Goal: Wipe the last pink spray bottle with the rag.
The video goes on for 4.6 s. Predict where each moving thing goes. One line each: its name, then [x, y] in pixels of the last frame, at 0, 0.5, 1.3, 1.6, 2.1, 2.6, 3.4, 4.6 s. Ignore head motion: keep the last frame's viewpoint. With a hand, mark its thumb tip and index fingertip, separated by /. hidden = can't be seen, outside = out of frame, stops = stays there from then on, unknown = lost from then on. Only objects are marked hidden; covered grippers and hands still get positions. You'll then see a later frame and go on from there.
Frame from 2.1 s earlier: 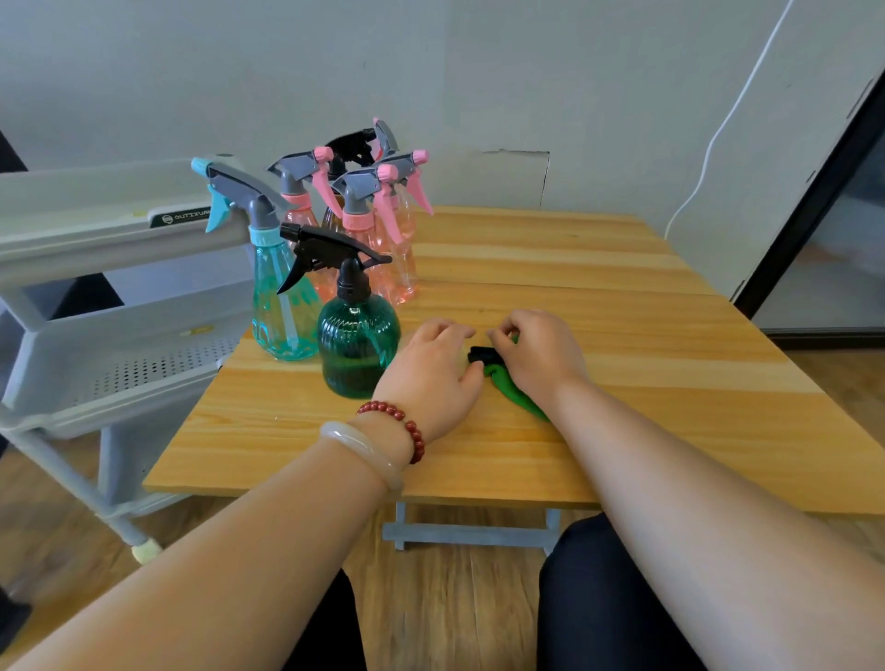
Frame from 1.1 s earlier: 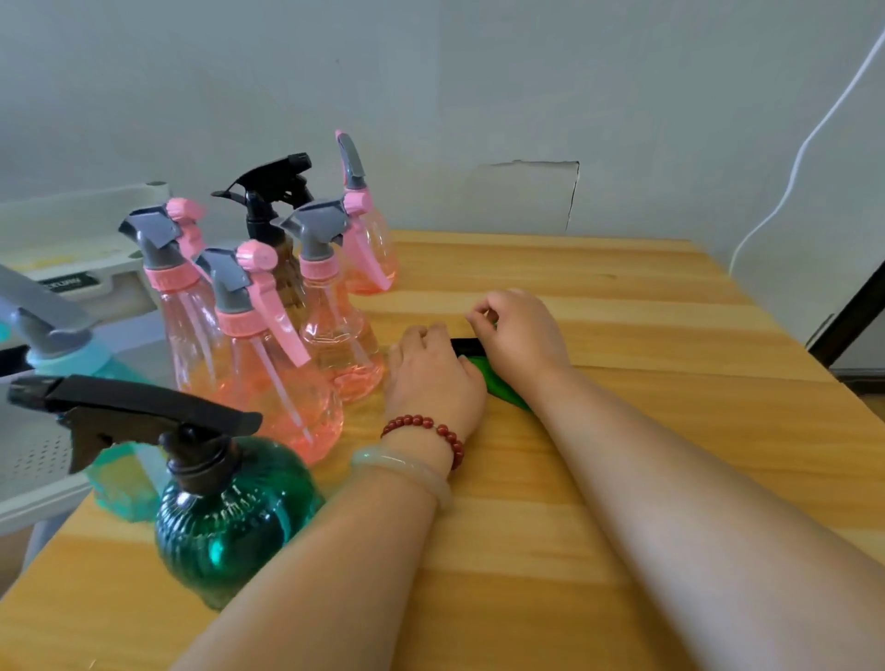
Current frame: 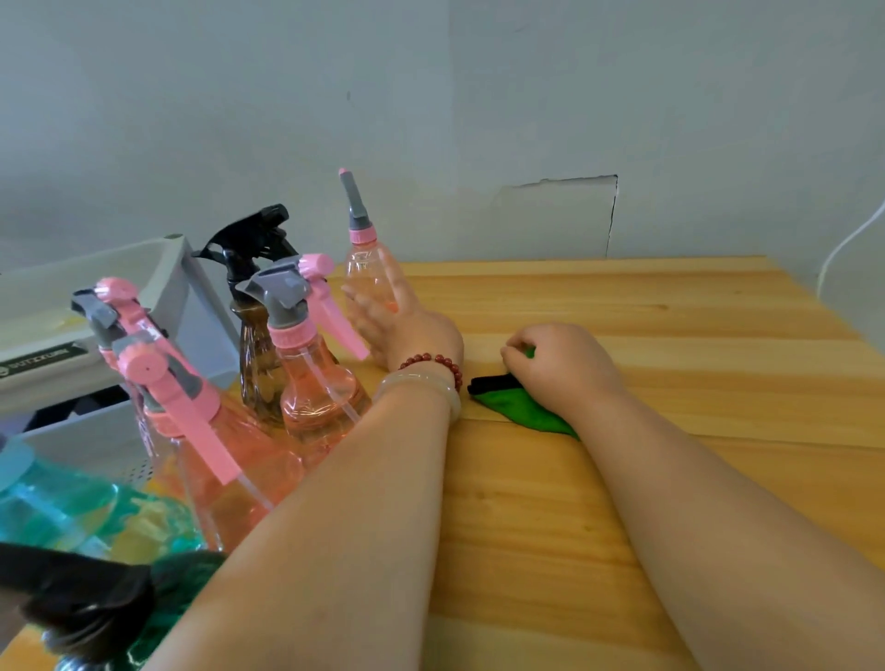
pink spray bottle: [368, 268] [392, 269] [430, 269] [456, 295] [472, 417] [463, 533] outside outside
green rag with black trim: [520, 403] [522, 404] [526, 404] [531, 414] [559, 525] [571, 600] [564, 641] [567, 517]
right hand: [506, 344]/[505, 341] [505, 343]/[505, 353] [507, 346]/[508, 358] [517, 357]/[533, 387] [539, 497]/[557, 462] [597, 557]/[569, 498] [606, 542]/[580, 501] [514, 423]/[559, 408]

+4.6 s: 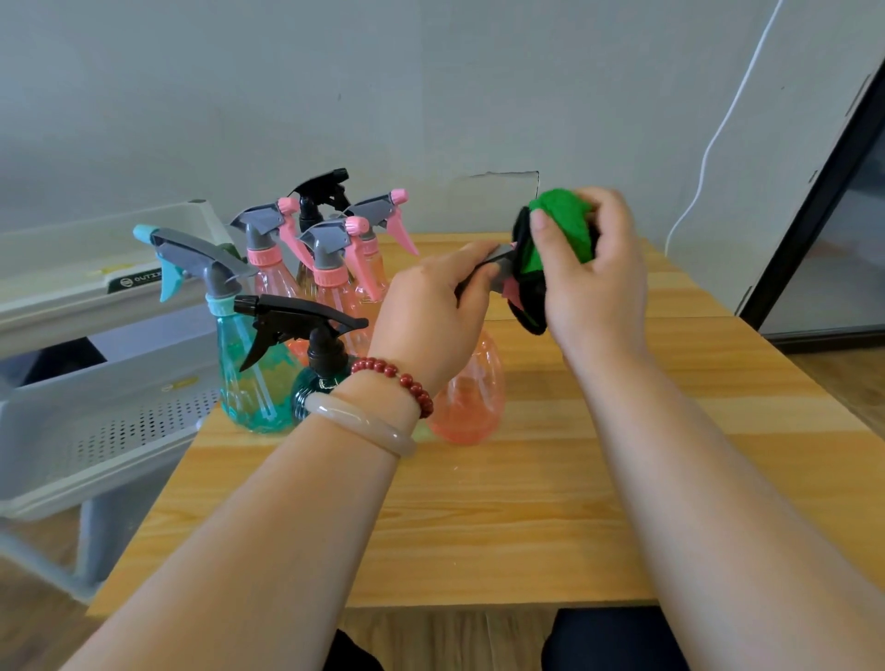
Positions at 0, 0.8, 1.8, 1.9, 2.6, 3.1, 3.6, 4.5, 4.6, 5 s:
pink spray bottle: [469, 374] [467, 376] [466, 371] [473, 368] [484, 364] [484, 364] [489, 364] [481, 353] stops
green rag with black trim: [553, 242] [532, 281] [530, 347] [553, 310] [557, 307] [517, 311] [520, 305] [525, 310] [507, 315] [516, 338]
left hand: [486, 260]/[502, 237] [486, 264]/[500, 234] [477, 273]/[456, 204] [481, 274]/[419, 211] [479, 285]/[456, 278] [474, 287]/[464, 295] [475, 287]/[462, 294] [450, 323]/[466, 311] [454, 321]/[471, 309] [456, 320]/[475, 313]
right hand: [538, 213]/[551, 207] [530, 238]/[551, 213] [534, 325]/[535, 296] [548, 293]/[563, 267] [552, 291]/[561, 280] [538, 306]/[526, 283] [531, 314]/[533, 276] [537, 315]/[532, 300] [523, 316]/[516, 299] [518, 338]/[505, 312]

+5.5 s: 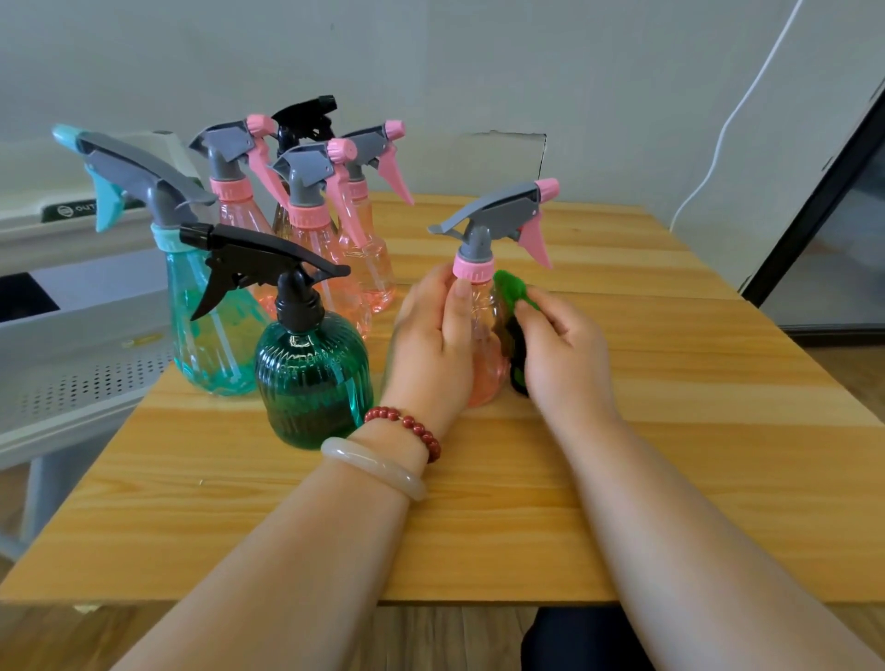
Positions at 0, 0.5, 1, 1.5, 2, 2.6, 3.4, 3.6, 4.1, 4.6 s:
pink spray bottle: [481, 310] [475, 306] [470, 303] [467, 303] [466, 300] [470, 302] [479, 304] [480, 305] [476, 299] [470, 300]
left hand: [457, 278]/[477, 268] [497, 301]/[466, 268] [475, 287]/[457, 270] [450, 287]/[442, 256] [461, 290]/[450, 263] [460, 294]/[447, 268] [473, 300]/[454, 271] [473, 299]/[457, 275] [496, 304]/[459, 278] [471, 289]/[446, 274]
right hand: [521, 298]/[500, 278] [521, 297]/[500, 266] [516, 302]/[508, 254] [502, 305]/[483, 276] [489, 295]/[476, 271] [491, 287]/[484, 259] [506, 279]/[502, 269] [511, 277]/[505, 269] [511, 282]/[506, 277] [500, 291]/[498, 286]

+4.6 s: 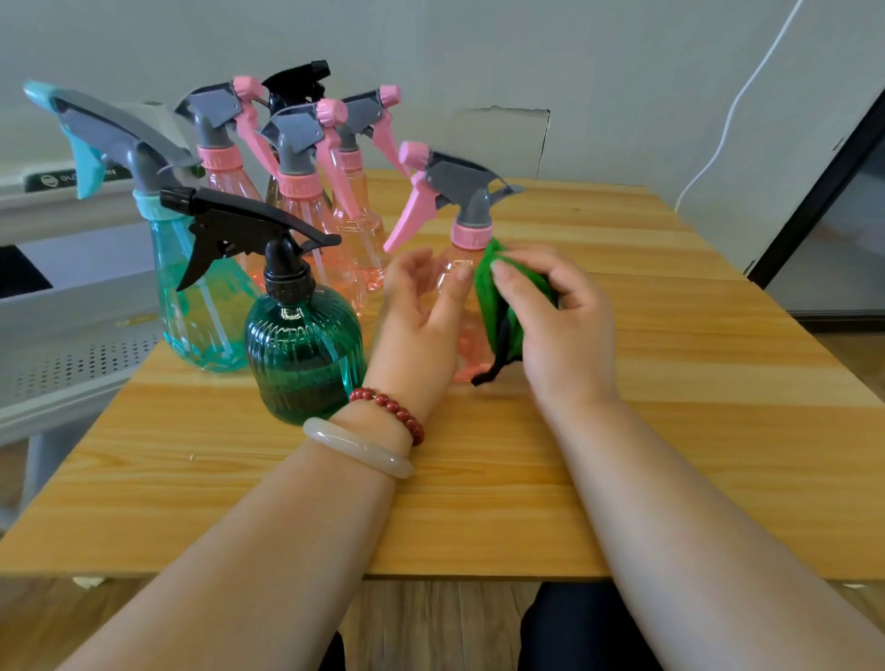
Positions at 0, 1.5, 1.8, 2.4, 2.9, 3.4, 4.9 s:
green rag with black trim: [501, 295] [501, 190] [531, 208] [519, 197] [506, 227] [501, 241] [541, 237]
left hand: [467, 262]/[442, 248] [492, 288]/[461, 249] [492, 287]/[462, 246] [489, 285]/[460, 244] [489, 289]/[464, 246] [486, 289]/[456, 245] [462, 274]/[452, 242]
right hand: [497, 264]/[494, 257] [483, 153]/[468, 147] [531, 151]/[519, 160] [492, 171]/[492, 143] [515, 236]/[509, 213] [497, 244]/[487, 225] [547, 203]/[550, 165]

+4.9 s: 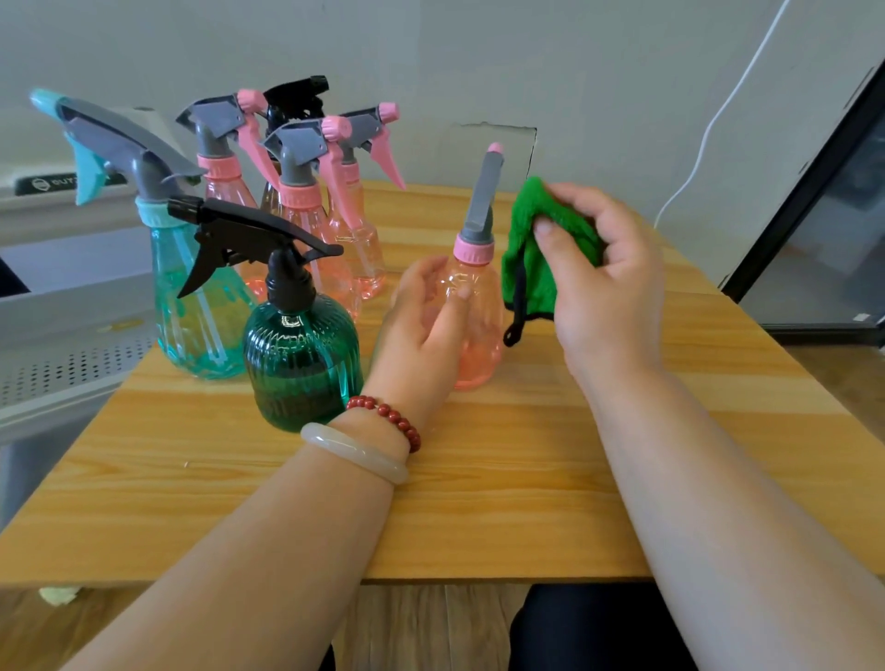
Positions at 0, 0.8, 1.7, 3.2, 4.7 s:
green rag with black trim: [536, 252] [495, 251] [526, 295] [501, 299] [517, 325]
left hand: [459, 285]/[448, 254] [456, 281]/[452, 247] [455, 283]/[440, 247] [506, 300]/[442, 257] [466, 301]/[452, 262]
right hand: [542, 220]/[546, 185] [501, 226]/[487, 193] [525, 288]/[519, 258] [507, 297]/[495, 257] [521, 314]/[492, 286]

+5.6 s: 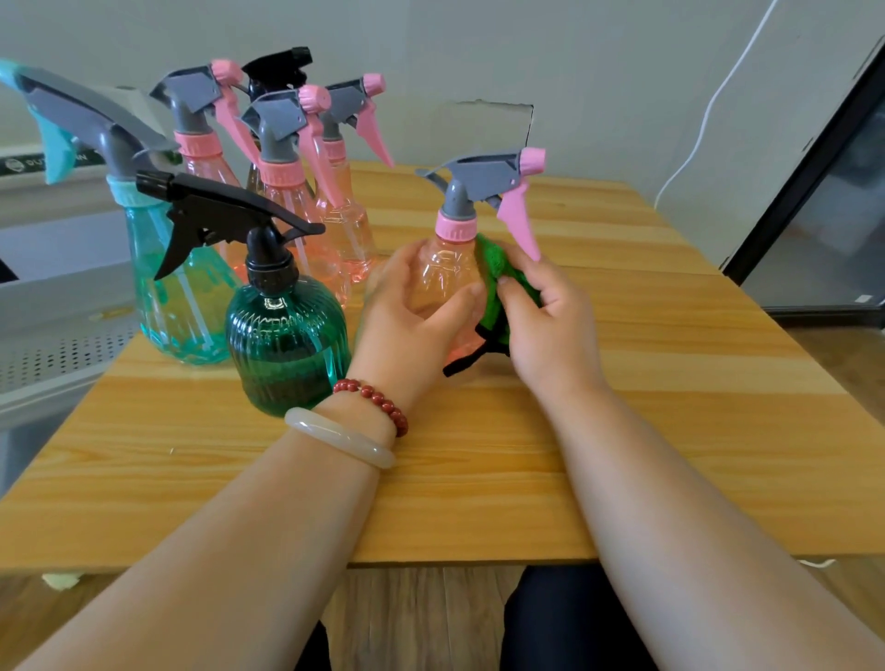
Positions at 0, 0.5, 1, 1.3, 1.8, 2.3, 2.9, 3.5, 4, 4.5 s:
pink spray bottle: [452, 263] [462, 268] [470, 265] [468, 261] [461, 259] [447, 259] [449, 250] [456, 238] [461, 246] [451, 232]
green rag with black trim: [498, 288] [503, 276] [516, 292] [509, 271] [490, 259] [478, 259] [500, 262] [492, 257] [496, 261] [515, 292]
left hand: [476, 287]/[444, 246] [443, 256]/[448, 250] [437, 254]/[456, 254] [440, 245]/[448, 235] [467, 261]/[459, 240] [455, 251]/[442, 240] [441, 238]/[423, 223] [482, 280]/[441, 206] [479, 290]/[449, 213] [452, 261]/[427, 199]
right hand: [500, 281]/[483, 243] [508, 272]/[486, 237] [503, 278]/[477, 254] [515, 257]/[493, 226] [495, 271]/[483, 223] [492, 284]/[472, 241] [470, 278]/[480, 221] [500, 273]/[489, 226] [506, 272]/[490, 233] [523, 265]/[502, 248]

